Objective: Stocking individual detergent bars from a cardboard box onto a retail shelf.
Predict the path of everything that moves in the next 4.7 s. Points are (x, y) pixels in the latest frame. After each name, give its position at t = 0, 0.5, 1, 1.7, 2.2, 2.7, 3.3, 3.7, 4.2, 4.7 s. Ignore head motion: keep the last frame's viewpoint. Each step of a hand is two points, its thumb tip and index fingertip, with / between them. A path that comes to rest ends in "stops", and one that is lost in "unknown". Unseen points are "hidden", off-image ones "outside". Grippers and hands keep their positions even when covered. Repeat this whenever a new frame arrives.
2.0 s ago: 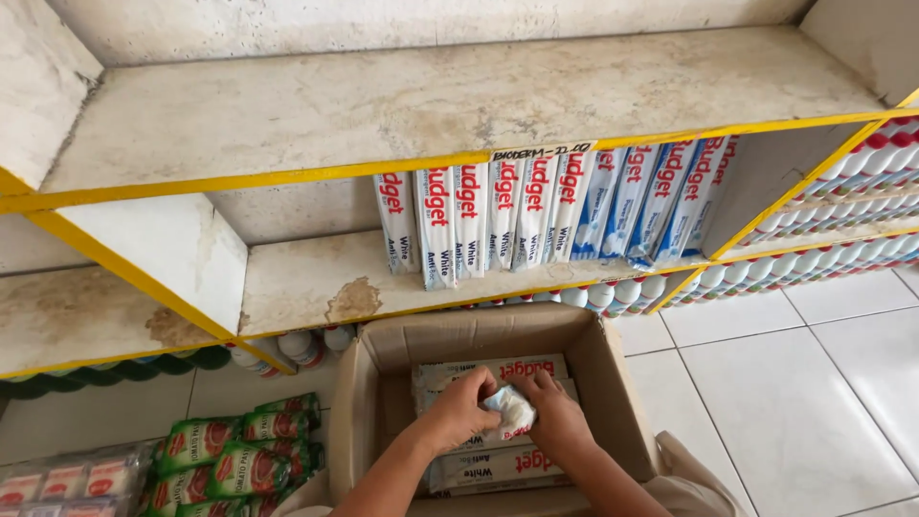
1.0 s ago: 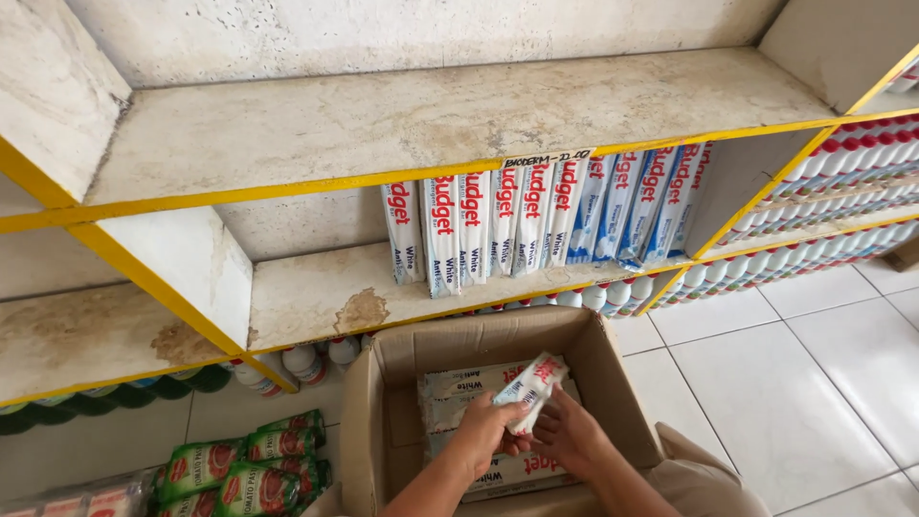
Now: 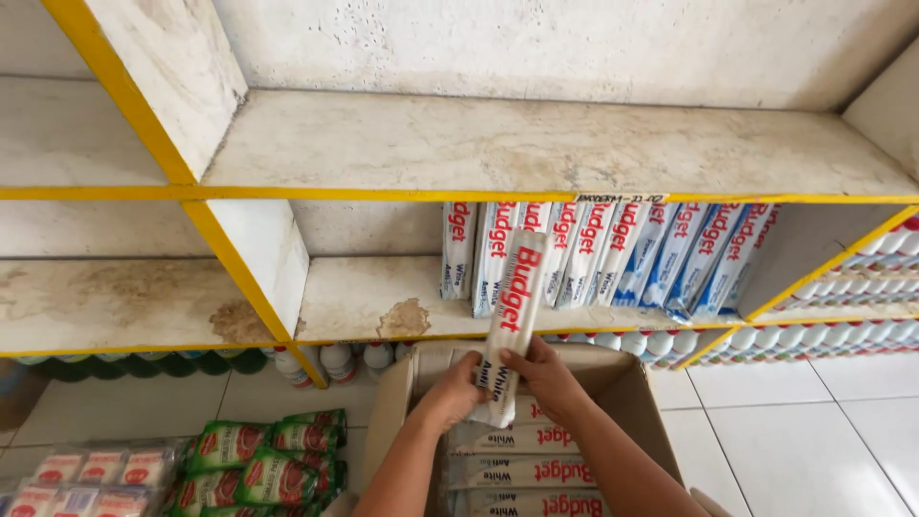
white Budget detergent bar: (510, 325) (470, 254) (462, 258) (469, 248) (473, 255) stops
white Budget detergent bar: hidden hidden hidden hidden (555, 459) (555, 459) (537, 449) (535, 445) (538, 460) (575, 457)
left hand: (495, 394)/(491, 362) (453, 294)/(453, 277) (446, 290)/(446, 262) (469, 288)/(460, 264) (561, 429)/(560, 424) (521, 471)/(524, 461) (482, 457)/(467, 455) (494, 463)/(472, 454) (492, 474)/(470, 456) (561, 439)/(546, 438)
right hand: (505, 352)/(502, 341) (473, 279)/(485, 265) (468, 311)/(477, 279) (510, 366)/(518, 338) (568, 437)/(558, 418) (580, 475)/(577, 462) (578, 448)/(577, 428) (574, 447)/(572, 427) (582, 449)/(575, 425) (591, 498)/(569, 428)

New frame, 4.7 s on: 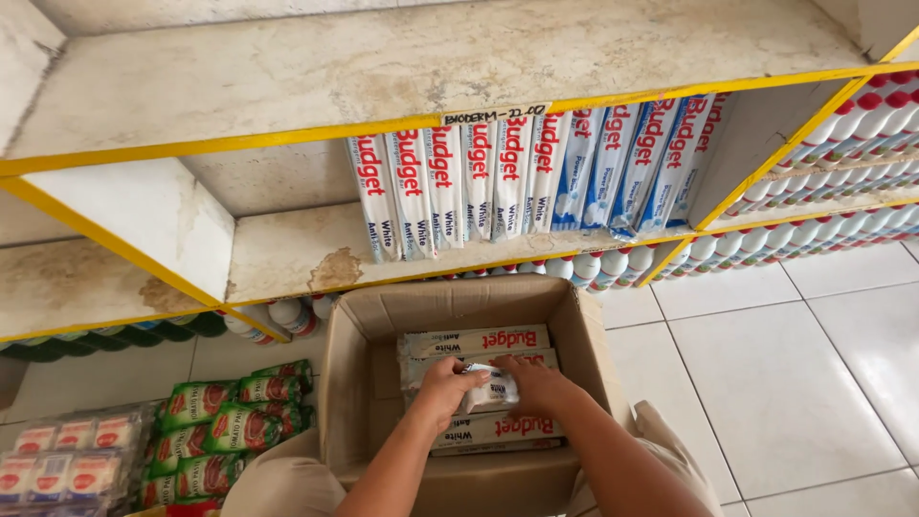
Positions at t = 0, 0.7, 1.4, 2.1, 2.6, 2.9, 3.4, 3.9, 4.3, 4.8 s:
white Budget detergent bar: (491, 389) (469, 369) (495, 372) (515, 360) (492, 365) (448, 336) (338, 200) (329, 170) (337, 175) (334, 175)
left hand: (486, 372)/(474, 372) (451, 343)/(421, 320) (481, 361)/(469, 345) (445, 395)/(442, 389) (462, 428)/(472, 413) (417, 378)/(437, 357) (317, 244)/(329, 225) (329, 198)/(326, 184) (336, 199)/(333, 175) (337, 198)/(324, 171)
right hand: (513, 425)/(496, 360) (468, 413)/(478, 366) (495, 395)/(496, 336) (531, 337)/(530, 332) (502, 356)/(505, 330) (475, 334)/(474, 309) (344, 206)/(350, 174) (340, 175)/(347, 129) (335, 199)/(329, 163) (344, 220)/(340, 185)

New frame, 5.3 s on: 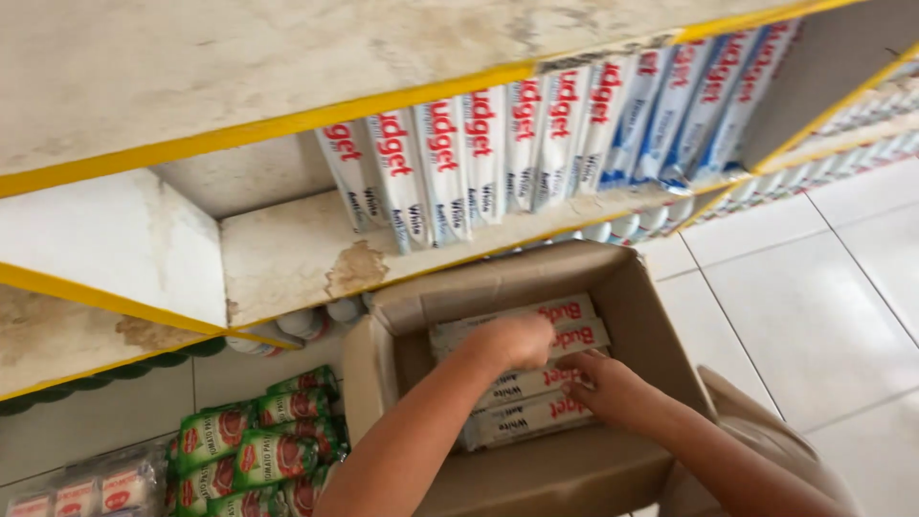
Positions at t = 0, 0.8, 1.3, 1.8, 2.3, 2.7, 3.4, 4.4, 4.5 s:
white Budget detergent bar: (524, 385) (531, 381) (530, 374) (525, 385) (537, 392) (531, 354) (555, 382) (542, 390) (535, 388)
left hand: (559, 348)/(555, 345) (471, 419)/(469, 414) (495, 429)/(490, 419) (492, 406)/(486, 396) (524, 393)/(517, 383) (554, 362)/(548, 357) (559, 453)/(543, 426) (549, 475)/(545, 443) (550, 481)/(544, 441)
right hand: (569, 382)/(561, 357) (575, 402)/(574, 370) (574, 379)/(563, 352) (570, 389)/(561, 359) (580, 418)/(550, 355) (551, 374)/(554, 331) (565, 341)/(586, 311) (556, 384)/(560, 369) (550, 395)/(553, 373)

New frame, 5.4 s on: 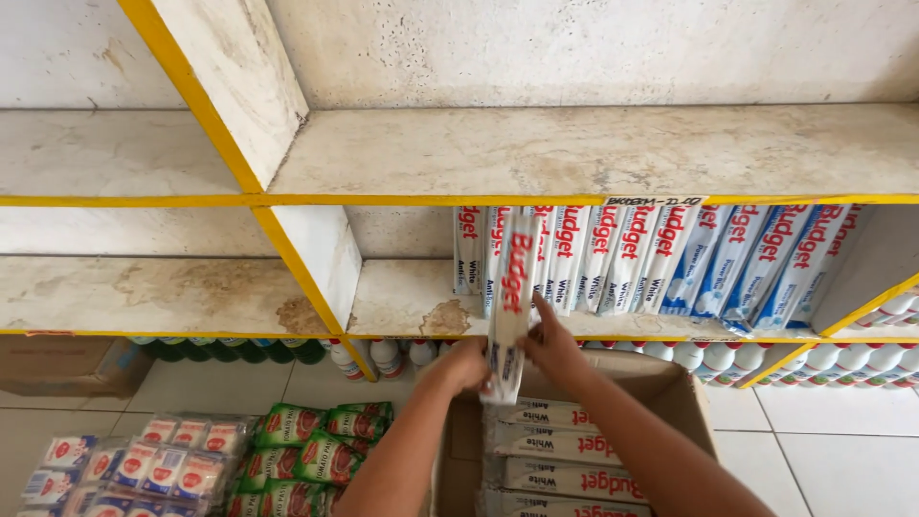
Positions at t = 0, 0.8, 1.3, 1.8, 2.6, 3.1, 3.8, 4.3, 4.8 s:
white Budget detergent bar: (513, 304) (472, 257) stops
white Budget detergent bar: (560, 445) (560, 445) (560, 445) (560, 445) (560, 445) (579, 444) (587, 461) (600, 445) (597, 410)
left hand: (493, 372)/(500, 352) (465, 278)/(466, 265) (465, 277)/(465, 264) (467, 285)/(459, 256) (565, 446)/(564, 438) (517, 453)/(546, 421) (556, 480)/(552, 450) (543, 459)/(543, 435) (551, 462)/(544, 444)
right hand: (519, 343)/(536, 294) (479, 284)/(490, 243) (480, 307)/(477, 277) (483, 326)/(486, 293) (586, 454)/(585, 449) (581, 471)/(584, 460) (611, 461)/(601, 464) (622, 447)/(612, 445) (619, 407)/(619, 396)

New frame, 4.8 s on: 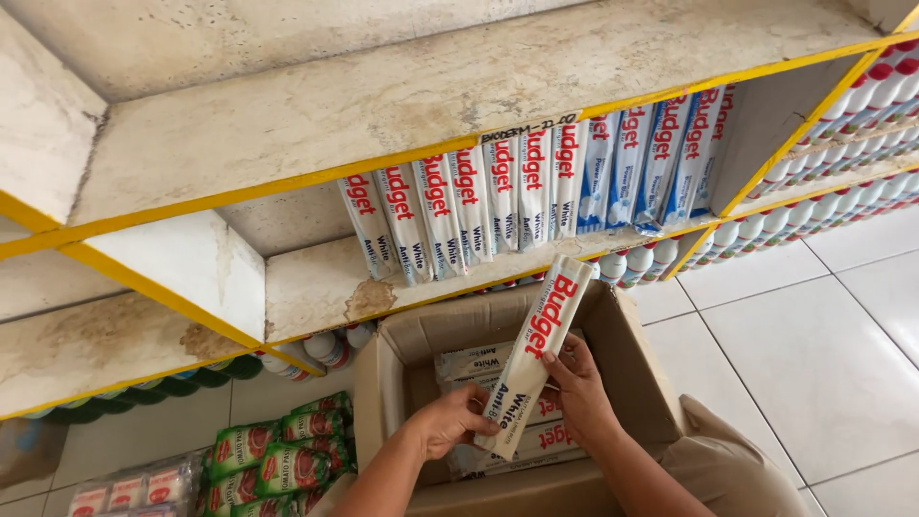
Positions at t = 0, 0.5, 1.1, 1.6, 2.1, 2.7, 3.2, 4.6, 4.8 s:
white Budget detergent bar: (534, 356) (516, 328) (492, 328) (487, 320) (465, 323) (455, 334) (460, 332) (395, 235) (399, 236)
left hand: (498, 423)/(490, 404) (499, 420)/(503, 378) (472, 401)/(477, 369) (473, 406)/(476, 363) (466, 398)/(462, 374) (453, 408)/(458, 383) (456, 403)/(460, 380) (395, 293)/(390, 269) (396, 289)/(393, 268)
right hand: (549, 352)/(549, 339) (518, 375)/(526, 339) (492, 405)/(487, 378) (494, 406)/(491, 377) (486, 398)/(484, 372) (475, 409)/(473, 381) (478, 404)/(475, 379) (422, 292)/(424, 267) (421, 290)/(423, 268)

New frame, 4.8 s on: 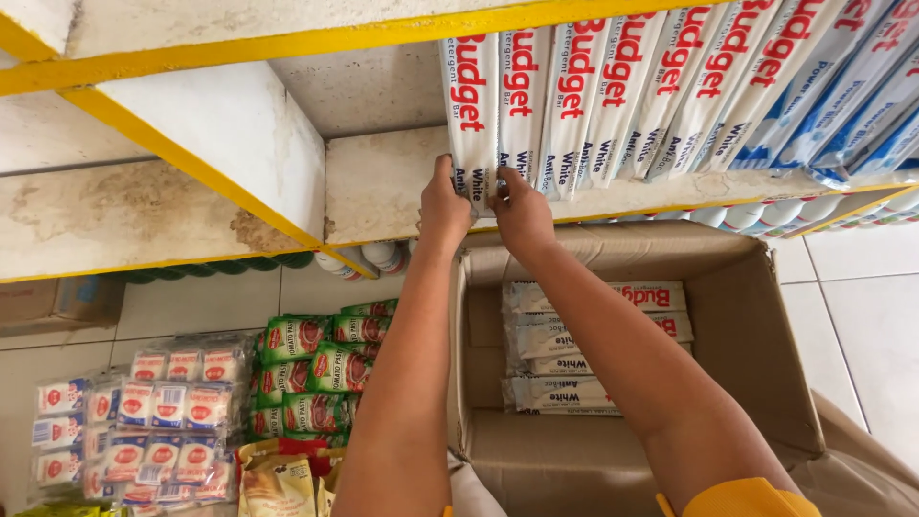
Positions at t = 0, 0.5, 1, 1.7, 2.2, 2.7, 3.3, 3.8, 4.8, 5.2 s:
white Budget detergent bar: (567, 336) (567, 336) (567, 336) (567, 336) (567, 336) (567, 336) (614, 335) (597, 338) (638, 323) (647, 334)
left hand: (457, 193)/(457, 162) (454, 190)/(452, 155) (460, 180)/(444, 136) (465, 176)/(444, 123) (490, 200)/(495, 199) (559, 221)/(556, 217) (570, 343)/(569, 340) (536, 337)/(520, 324) (656, 292)/(624, 247) (680, 352)/(715, 301)
right hand: (491, 200)/(498, 170) (491, 208)/(493, 164) (485, 215)/(478, 171) (487, 217)/(477, 173) (502, 204)/(498, 188) (569, 241)/(571, 205) (657, 358)/(656, 333) (680, 341)/(675, 317) (643, 374)/(661, 323) (633, 349)/(651, 317)

